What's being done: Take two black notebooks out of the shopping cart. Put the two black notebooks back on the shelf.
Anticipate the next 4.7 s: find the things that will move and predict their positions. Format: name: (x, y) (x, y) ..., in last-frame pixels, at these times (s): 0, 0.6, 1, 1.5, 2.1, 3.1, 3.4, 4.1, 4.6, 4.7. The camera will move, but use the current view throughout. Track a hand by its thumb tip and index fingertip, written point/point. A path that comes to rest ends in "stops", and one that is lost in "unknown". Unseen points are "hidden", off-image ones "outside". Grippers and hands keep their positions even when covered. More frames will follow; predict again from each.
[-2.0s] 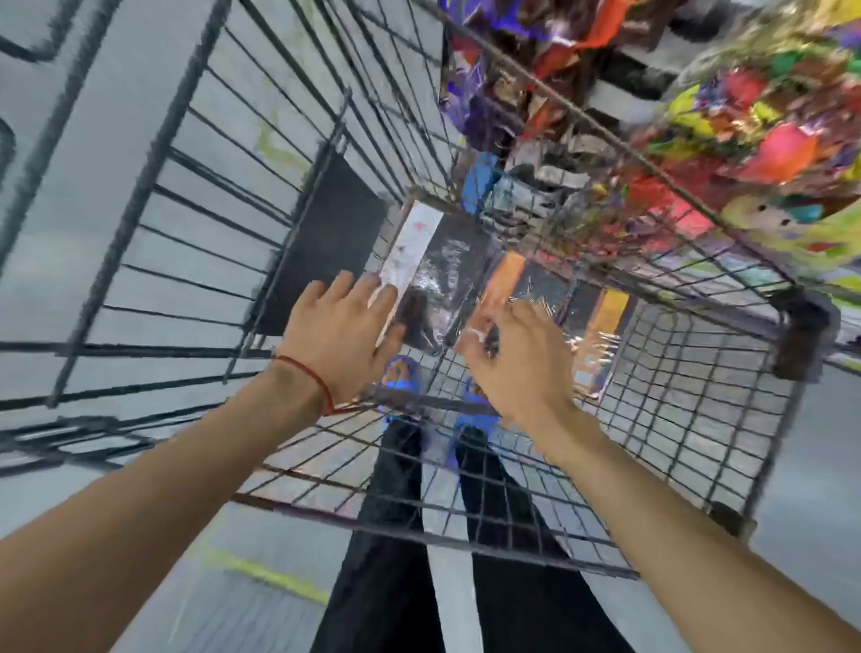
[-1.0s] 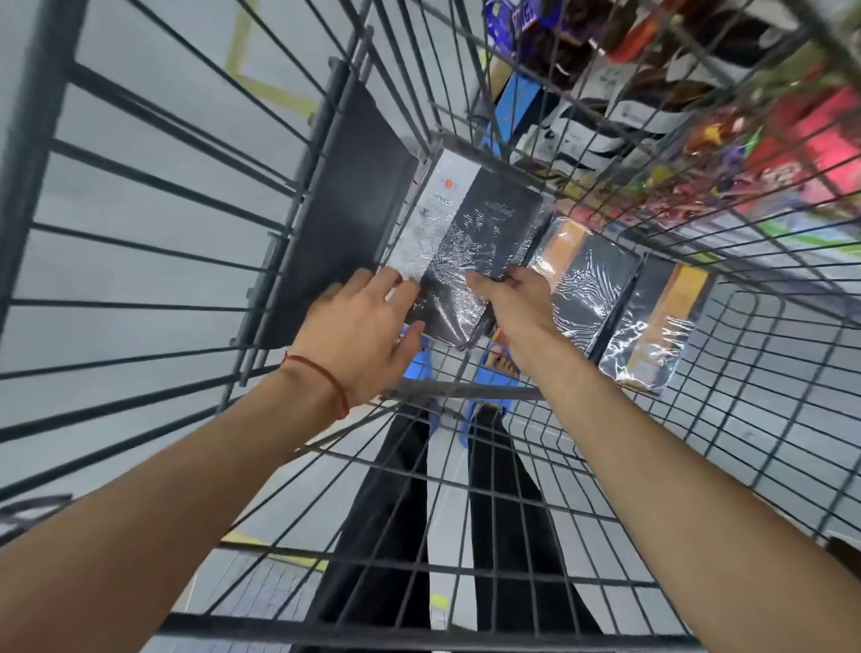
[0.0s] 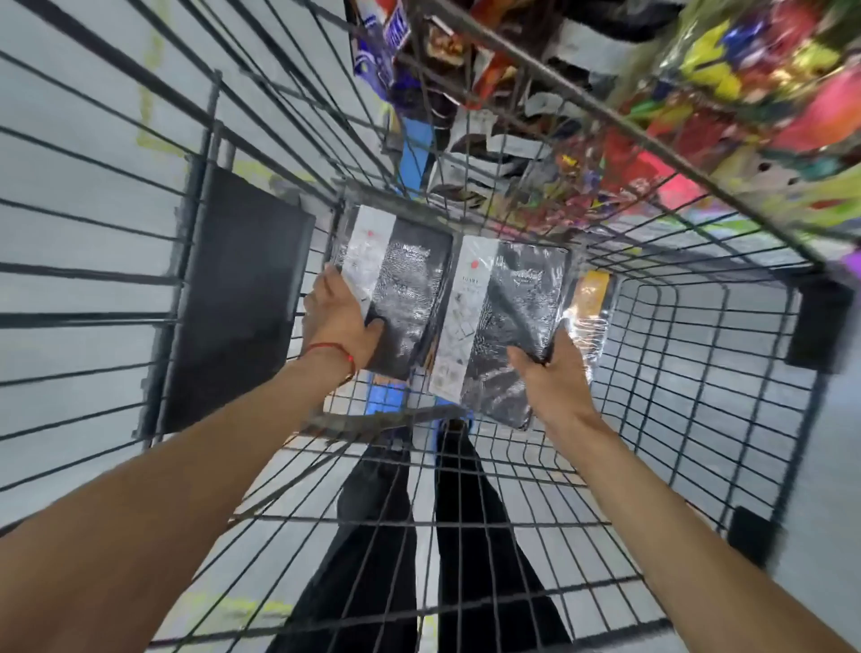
black notebook with white band: (500, 327) (503, 327) (488, 334) (548, 397) outside outside outside outside outside outside
black notebook with white band: (394, 289) (397, 289) (393, 300) (404, 348) outside outside outside outside outside outside
left hand: (380, 319)/(327, 267) (372, 308)/(338, 282) (360, 313)/(340, 291) (378, 333)/(353, 306) outside/(812, 471) outside outside outside outside outside
right hand: (510, 338)/(552, 317) (515, 345)/(530, 328) (501, 352)/(524, 336) (559, 397)/(571, 374) outside outside outside outside outside outside

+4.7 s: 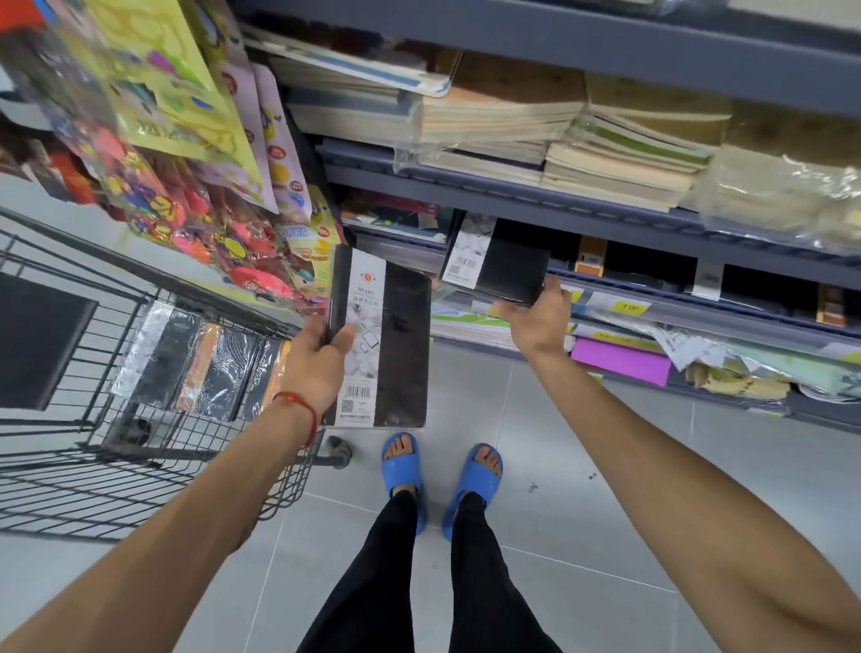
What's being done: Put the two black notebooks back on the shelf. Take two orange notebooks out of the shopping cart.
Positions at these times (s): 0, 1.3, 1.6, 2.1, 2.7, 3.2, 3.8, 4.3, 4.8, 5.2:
black notebook with white band: (381, 338) (492, 296) (492, 278) (499, 254) (501, 242) (501, 242) (501, 242) (501, 242) (501, 242) hidden
left hand: (351, 325)/(354, 326) (456, 363)/(465, 290) (469, 337)/(460, 276) (471, 289)/(454, 241) (461, 283)/(443, 239) (396, 397)/(390, 351) (184, 623)/(179, 556) outside outside (37, 394)/(51, 367)
right hand: (494, 305)/(530, 286) (483, 375)/(521, 310) (488, 344)/(522, 294) (504, 297)/(551, 264) (519, 304)/(537, 276) (468, 426)/(494, 386) (257, 649)/(290, 581) outside outside/(31, 417) (70, 392)/(95, 370)

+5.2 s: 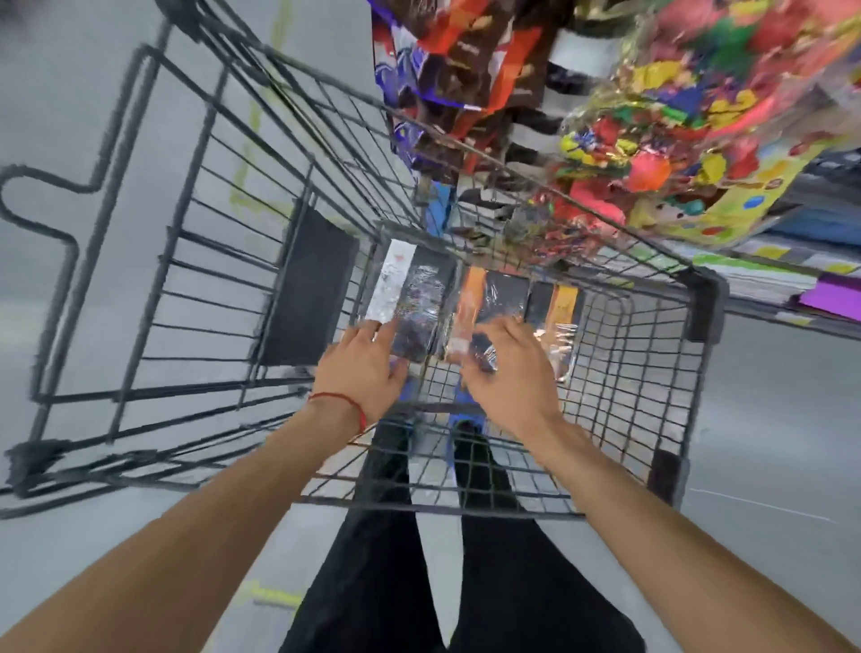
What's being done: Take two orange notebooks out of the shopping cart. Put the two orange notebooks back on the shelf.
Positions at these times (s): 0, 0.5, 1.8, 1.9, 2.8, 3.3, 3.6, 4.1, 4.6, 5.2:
black notebook with white band: (410, 299) (410, 299) (411, 301) (411, 300) (437, 323) (473, 326) (472, 322) (467, 323) (476, 333) (544, 428)
black notebook with white band: hidden hidden hidden hidden (383, 277) (403, 296) (401, 295) (401, 297) (400, 316) (402, 390)
left hand: (403, 355)/(393, 322) (392, 337)/(369, 295) (385, 308)/(372, 301) (385, 307)/(373, 299) (400, 322)/(401, 323) (392, 316)/(378, 304) (384, 315)/(381, 300) (384, 311)/(376, 301) (372, 323)/(368, 301) (351, 390)/(350, 378)
right hand: (465, 353)/(471, 327) (441, 345)/(445, 328) (456, 341)/(462, 326) (455, 340)/(461, 324) (448, 337)/(459, 331) (479, 337)/(495, 331) (477, 336)/(493, 330) (472, 337)/(488, 336) (476, 335)/(503, 337) (574, 469)/(602, 438)

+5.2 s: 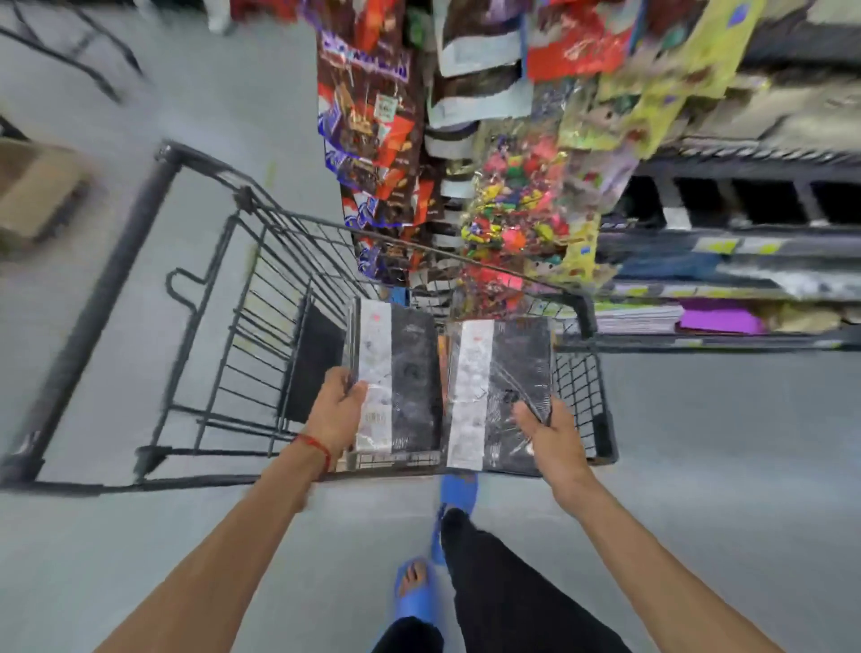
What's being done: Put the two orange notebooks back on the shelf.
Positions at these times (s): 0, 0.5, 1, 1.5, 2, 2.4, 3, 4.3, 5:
black notebook with white band: (498, 394) (668, 435) outside (818, 314) (741, 237) (738, 235) (700, 220) hidden hidden
black notebook with white band: (396, 377) (541, 396) (781, 381) (735, 295) (702, 254) (705, 253) (692, 248) (758, 214) (726, 215)
left hand: (362, 386)/(360, 382) (505, 385)/(492, 362) (738, 364)/(730, 351) (709, 281)/(681, 275) (671, 252)/(656, 253) (674, 255)/(658, 256) (658, 251)/(643, 250) (750, 266)/(696, 219) (700, 257)/(675, 222)
right hand: (518, 401)/(537, 390) (698, 454)/(688, 445) outside (846, 330)/(832, 317) (767, 246)/(753, 239) (764, 288)/(773, 227) (712, 245)/(723, 228) (761, 268)/(762, 221) (727, 262)/(756, 212)

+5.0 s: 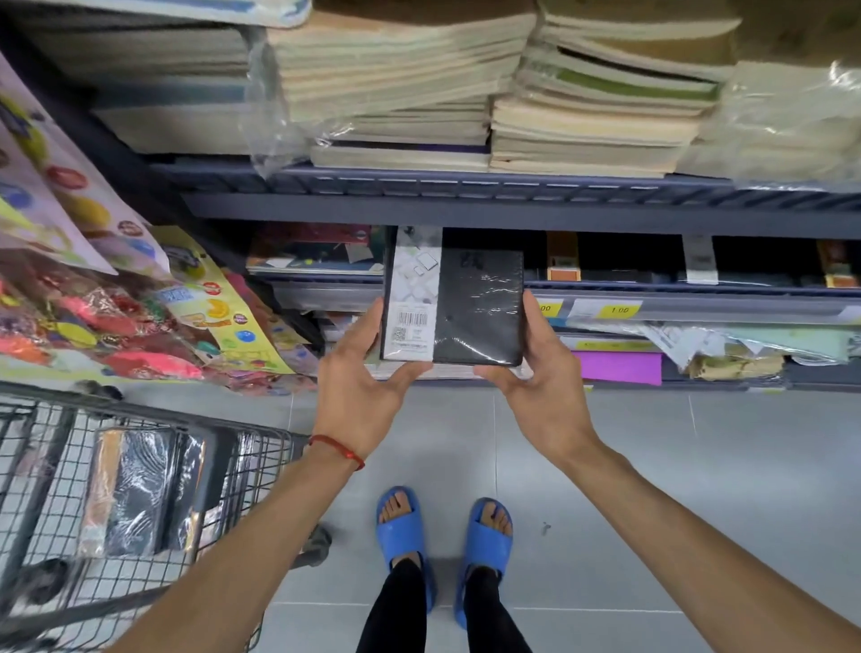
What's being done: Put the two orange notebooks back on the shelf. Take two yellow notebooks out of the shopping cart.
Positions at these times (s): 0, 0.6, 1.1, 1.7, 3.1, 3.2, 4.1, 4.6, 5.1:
black notebook with white band: (453, 296) (451, 272) stops
black notebook with orange band: (128, 493) (128, 493) (128, 493) (128, 493) (128, 493) (128, 493) (99, 491) (6, 488) outside
left hand: (427, 362)/(389, 293) (428, 313)/(385, 271) (383, 408)/(356, 360) outside outside outside (75, 530)/(49, 508) outside outside
right hand: (481, 369)/(518, 287) (480, 320)/(513, 273) (481, 449)/(496, 414) outside (17, 587)/(63, 550) (44, 570)/(85, 538) (112, 533)/(131, 514) (97, 522)/(164, 489) (83, 518)/(168, 492)

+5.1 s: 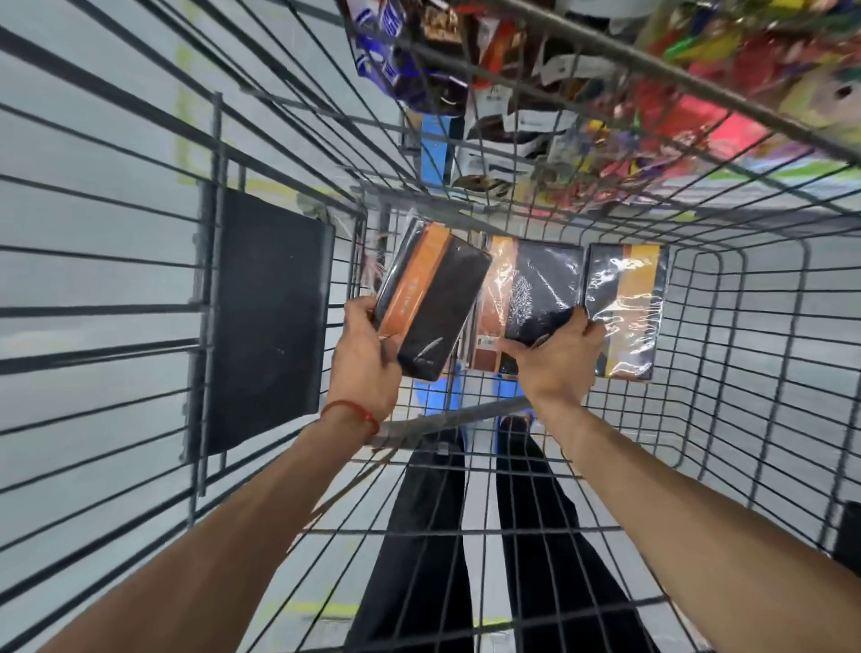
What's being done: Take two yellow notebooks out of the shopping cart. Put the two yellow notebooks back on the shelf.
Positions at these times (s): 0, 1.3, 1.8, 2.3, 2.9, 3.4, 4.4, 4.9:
black notebook with orange band: (430, 299) (784, 443) outside outside outside outside outside outside
black notebook with orange band: (527, 304) outside outside outside outside outside outside outside
left hand: (385, 336)/(378, 304) (735, 501)/(670, 469) outside outside outside outside outside outside
right hand: (493, 336)/(577, 315) outside outside outside outside outside outside outside

